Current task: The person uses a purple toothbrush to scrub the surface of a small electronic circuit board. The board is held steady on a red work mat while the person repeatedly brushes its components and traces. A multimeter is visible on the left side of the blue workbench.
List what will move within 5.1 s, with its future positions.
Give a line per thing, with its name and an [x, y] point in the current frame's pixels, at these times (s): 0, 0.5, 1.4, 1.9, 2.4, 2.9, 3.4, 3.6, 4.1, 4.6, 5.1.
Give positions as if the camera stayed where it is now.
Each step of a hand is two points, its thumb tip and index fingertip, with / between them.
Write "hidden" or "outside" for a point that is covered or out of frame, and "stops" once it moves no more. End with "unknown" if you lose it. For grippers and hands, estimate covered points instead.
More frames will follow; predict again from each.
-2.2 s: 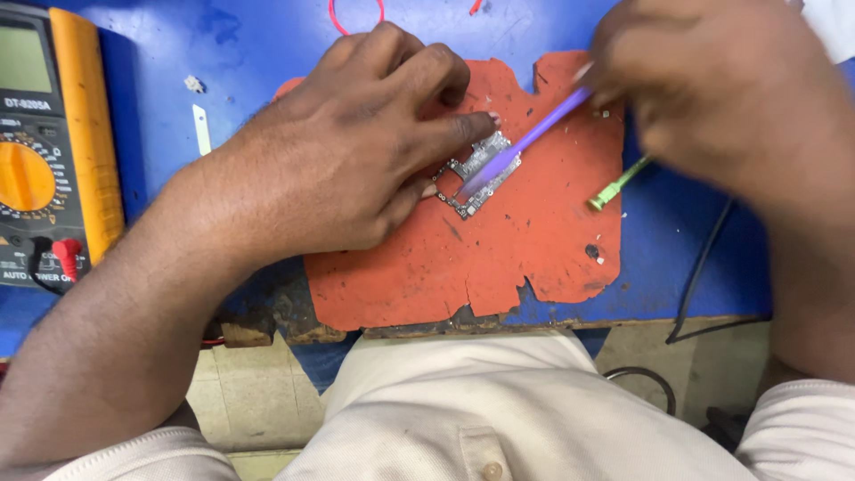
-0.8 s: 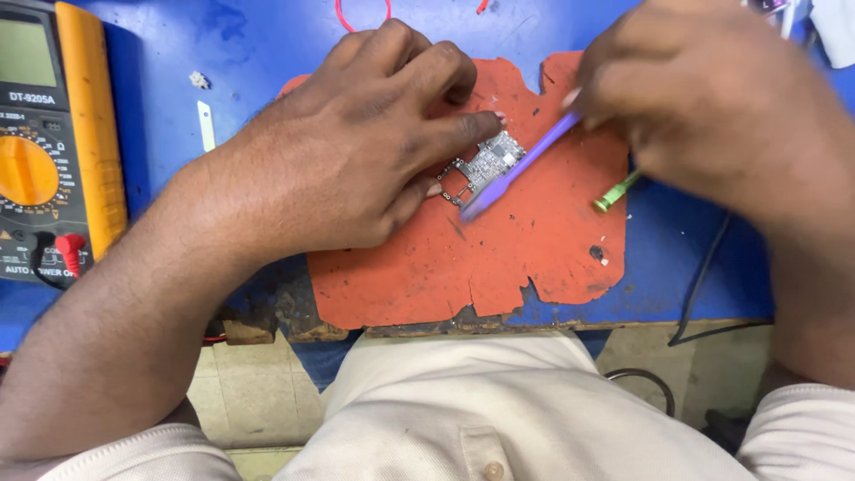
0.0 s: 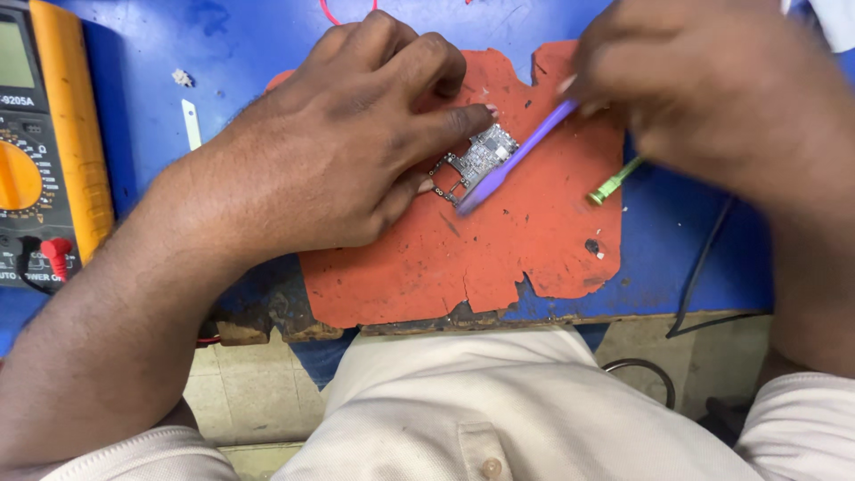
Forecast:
purple toothbrush: [518, 156] [529, 109] [545, 109] [513, 163] [553, 121] [518, 157] [545, 122] [546, 130] [499, 144] [545, 109] [501, 150]
left hand: [409, 180]/[479, 124] [415, 186]/[479, 124] [418, 190]/[477, 126] [424, 192]/[480, 132] [419, 192]/[474, 128] [407, 178]/[473, 128] [392, 99]/[476, 57] [399, 101]/[472, 57] [429, 212]/[481, 123] [422, 189]/[478, 129] [416, 187]/[480, 132]
right hand: [621, 98]/[590, 97] [636, 51]/[608, 67] [613, 94]/[588, 99] [642, 107]/[616, 119] [631, 58]/[603, 70] [641, 98]/[610, 101] [662, 64]/[618, 69] [666, 61]/[617, 67] [600, 86]/[587, 92] [652, 44]/[623, 39] [615, 102]/[594, 107]

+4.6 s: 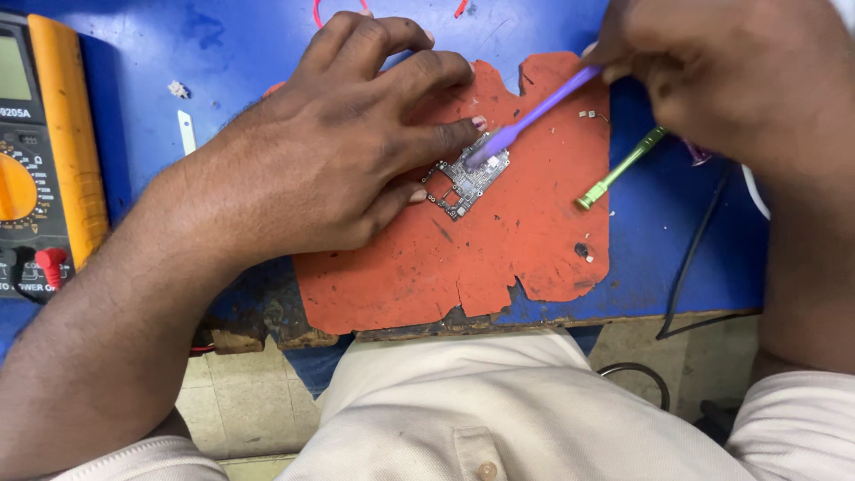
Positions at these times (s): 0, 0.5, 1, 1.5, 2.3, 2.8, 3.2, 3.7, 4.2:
purple toothbrush: [532, 116] [490, 156] [522, 112] [509, 136] [505, 130] [518, 120] [533, 104] [494, 151] [541, 108]
right hand: [632, 54]/[604, 49] [598, 109]/[578, 113] [620, 63]/[593, 68] [633, 84]/[596, 84] [621, 71]/[589, 81] [624, 63]/[595, 68] [628, 48]/[599, 53] [590, 92]/[583, 104] [618, 85]/[588, 83]

